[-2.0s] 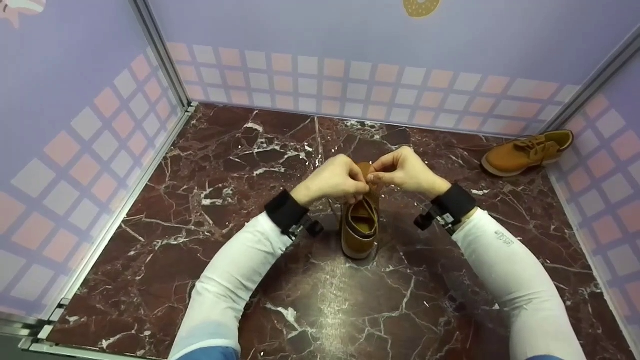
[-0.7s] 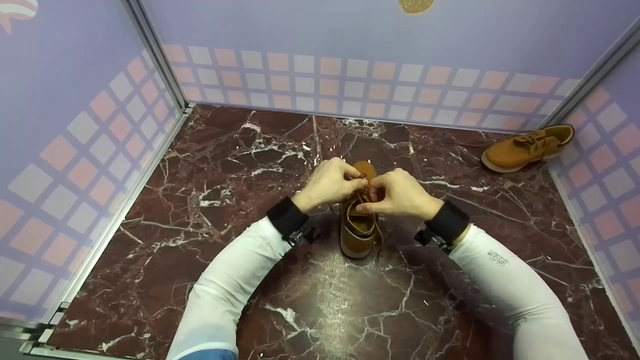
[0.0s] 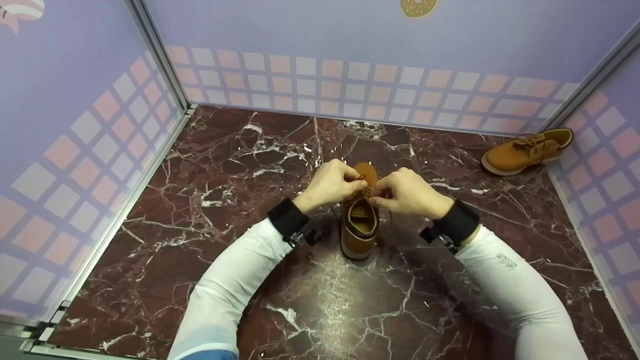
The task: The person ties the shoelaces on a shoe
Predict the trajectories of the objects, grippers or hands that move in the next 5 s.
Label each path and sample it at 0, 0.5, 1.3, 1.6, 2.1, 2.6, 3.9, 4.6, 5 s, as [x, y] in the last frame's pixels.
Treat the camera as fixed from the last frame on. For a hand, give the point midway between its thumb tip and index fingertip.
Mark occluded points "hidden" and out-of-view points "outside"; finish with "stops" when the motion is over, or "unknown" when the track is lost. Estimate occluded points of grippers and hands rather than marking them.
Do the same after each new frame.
left hand: [359, 184] [360, 183] [362, 180] [365, 180] [360, 178] [359, 181] [357, 177] [350, 178] [343, 181]
right hand: [370, 198] [383, 180] [364, 186] [366, 188] [361, 187] [361, 180] [370, 175] [372, 177] [374, 181]

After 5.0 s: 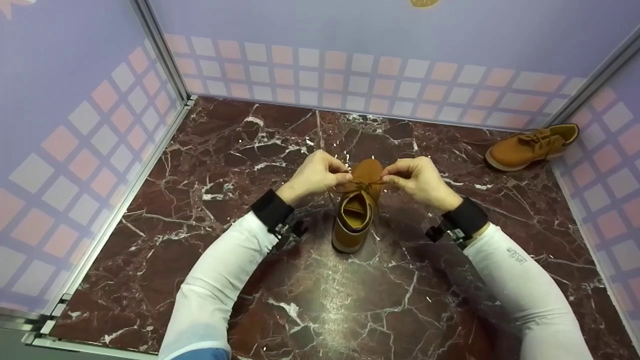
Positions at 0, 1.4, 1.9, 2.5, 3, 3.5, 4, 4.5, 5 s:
tan lace-up shoe: [356, 206] [356, 204] [355, 203] [336, 172] [319, 150] [319, 149] stops
left hand: [346, 176] [311, 151] [342, 182] [325, 153] [308, 131] [306, 128] [298, 127] [338, 136] [370, 181]
right hand: [378, 176] [393, 186] [371, 191] [351, 158] [331, 140] [325, 137] [332, 138] [395, 122] [455, 122]

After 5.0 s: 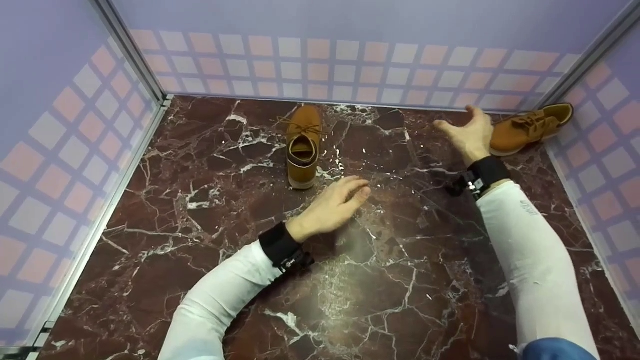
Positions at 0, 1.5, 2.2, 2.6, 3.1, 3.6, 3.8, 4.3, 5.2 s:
tan lace-up shoe: [527, 131] [524, 120] [514, 121] [499, 127] [472, 133] [436, 143] [423, 148] [390, 176] [383, 204]
left hand: [363, 181] [385, 223] [384, 225] [378, 205] [357, 173] [357, 172] unknown
right hand: [448, 110] [508, 127] [502, 137] [494, 147] [477, 154] [456, 155] [444, 158] [413, 175] [397, 171]

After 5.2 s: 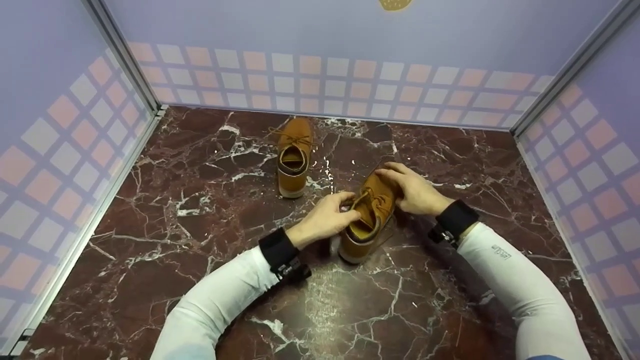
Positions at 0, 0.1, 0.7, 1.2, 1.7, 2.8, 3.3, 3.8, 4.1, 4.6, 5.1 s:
left hand: [355, 201] [357, 205] [355, 198] [357, 203] [351, 187] [361, 165] [372, 164] [383, 181] [383, 189] [379, 188] [371, 179]
right hand: [384, 182] [381, 180] [393, 192] [384, 206] [392, 191] [403, 168] [398, 169] [392, 170] [388, 169] [374, 166] [380, 191]

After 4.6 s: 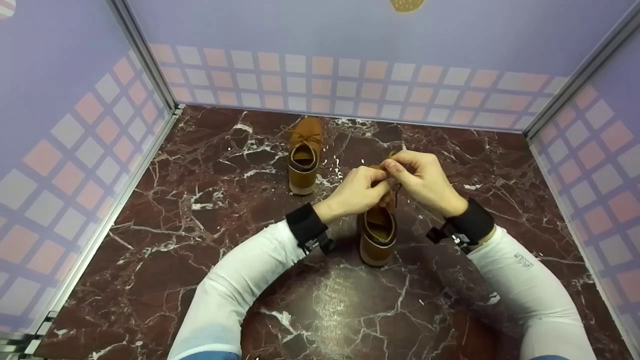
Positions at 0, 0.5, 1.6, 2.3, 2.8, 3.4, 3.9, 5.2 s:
left hand: [388, 185] [380, 176] [381, 174] [380, 175] [381, 178] [381, 182] [379, 160] [337, 161]
right hand: [383, 163] [389, 189] [394, 183] [382, 195] [380, 187] [378, 194] [403, 147] [451, 148]

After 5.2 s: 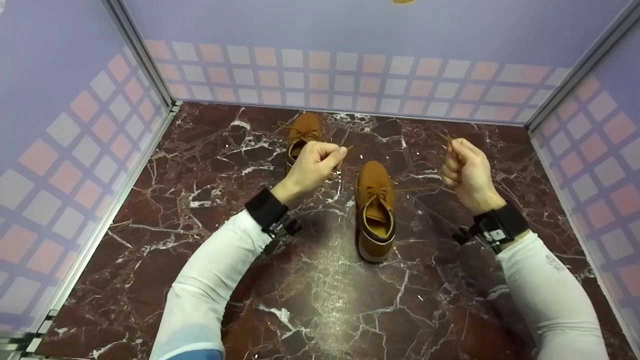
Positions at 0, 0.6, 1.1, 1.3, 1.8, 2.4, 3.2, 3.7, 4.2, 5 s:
left hand: [334, 158] [322, 170] [358, 183] [363, 194] [363, 198] [355, 197] [365, 187] [372, 175] stops
right hand: [449, 143] [437, 175] [414, 176] [396, 191] [391, 196] [396, 202] [394, 198] [392, 201] [392, 193] [398, 165]

